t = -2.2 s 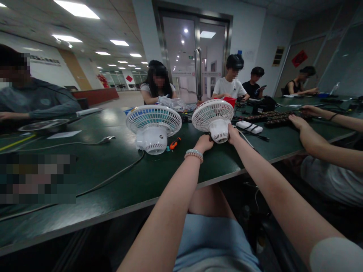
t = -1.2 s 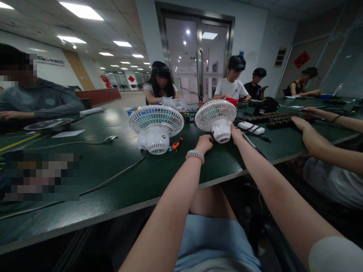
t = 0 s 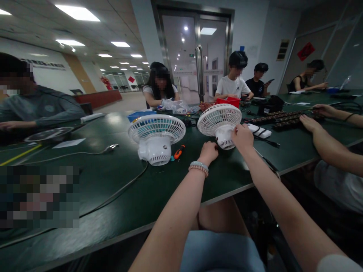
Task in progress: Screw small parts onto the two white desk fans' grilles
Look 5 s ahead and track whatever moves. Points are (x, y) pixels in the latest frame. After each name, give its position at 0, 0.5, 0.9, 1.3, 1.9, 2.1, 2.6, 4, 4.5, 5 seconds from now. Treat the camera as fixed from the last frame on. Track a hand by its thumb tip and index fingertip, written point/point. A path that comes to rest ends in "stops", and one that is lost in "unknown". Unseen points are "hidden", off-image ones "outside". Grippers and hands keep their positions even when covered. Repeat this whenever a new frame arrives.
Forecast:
left hand: (216, 150)/(217, 148) (212, 161)/(213, 154) (206, 170)/(208, 164) (202, 176)/(205, 168) (197, 175)/(202, 169) (190, 169)/(196, 161) (182, 164)/(180, 151) (182, 163)/(182, 153) stops
right hand: (235, 130)/(235, 130) (194, 146)/(196, 148) (193, 155)/(192, 152) (193, 155)/(193, 154) (197, 156)/(195, 153) (197, 155)/(196, 154) (197, 155)/(195, 154) (212, 224)/(209, 230) (187, 223)/(183, 215) unknown

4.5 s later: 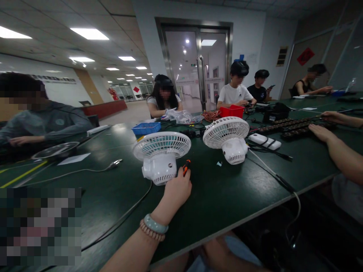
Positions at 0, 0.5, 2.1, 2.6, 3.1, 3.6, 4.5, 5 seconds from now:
white desk fan with teal blades: (162, 156) (162, 156) (164, 156) (165, 156) (170, 155) (174, 155) stops
small teal plastic knob: (179, 181) (179, 181) (179, 181) (179, 183) (185, 170) (183, 167) stops
left hand: (190, 181)/(190, 170) (191, 181)/(190, 170) (161, 168)/(155, 153) (173, 170)/(144, 160) unknown

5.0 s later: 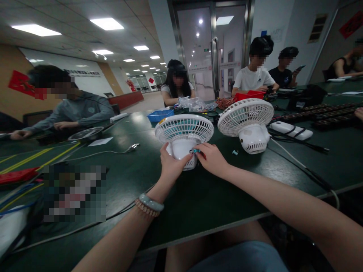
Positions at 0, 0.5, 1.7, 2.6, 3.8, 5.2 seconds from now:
right hand: (198, 154)/(193, 150) (200, 154)/(191, 147) (196, 155)/(193, 153) (195, 151)/(192, 148) (197, 170)/(196, 169) (194, 170)/(197, 171)

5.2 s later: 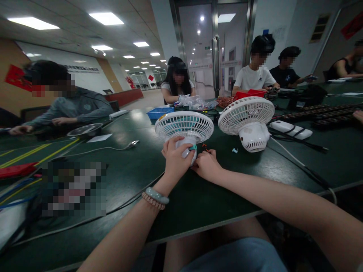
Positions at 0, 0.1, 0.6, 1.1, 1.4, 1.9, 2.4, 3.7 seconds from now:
right hand: (193, 168)/(196, 168) (194, 168)/(197, 168) (197, 171)/(197, 169) (202, 152)/(202, 153) (204, 149)/(197, 148) (203, 148)/(199, 147) (200, 148)/(197, 149) (196, 152)/(190, 149)

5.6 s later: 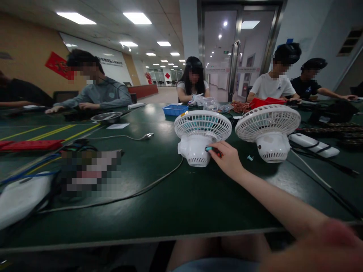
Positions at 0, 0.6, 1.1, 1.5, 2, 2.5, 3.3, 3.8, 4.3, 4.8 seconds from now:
orange and black screwdriver: (217, 153) (217, 153) (217, 153) (217, 153) (217, 153) (224, 158) (246, 147) (245, 146) (245, 145) (246, 141)
right hand: (211, 154)/(206, 150) (212, 153)/(207, 149) (210, 152)/(206, 148) (210, 153)/(206, 147) (211, 152)/(210, 150) (221, 167)/(219, 161) (248, 145)/(254, 143) (247, 146)/(251, 145) (247, 146)/(251, 145) (247, 145)/(247, 141)

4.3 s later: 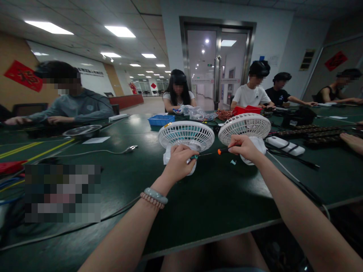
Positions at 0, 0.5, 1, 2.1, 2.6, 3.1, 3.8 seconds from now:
orange and black screwdriver: (225, 150) (225, 146) (225, 144) (227, 141) (227, 143) stops
right hand: (229, 151)/(232, 150) (228, 150)/(228, 146) (236, 134)/(230, 135) (238, 135)/(231, 135) (238, 137)/(231, 138) (237, 135)/(232, 136) (236, 138)/(231, 137)

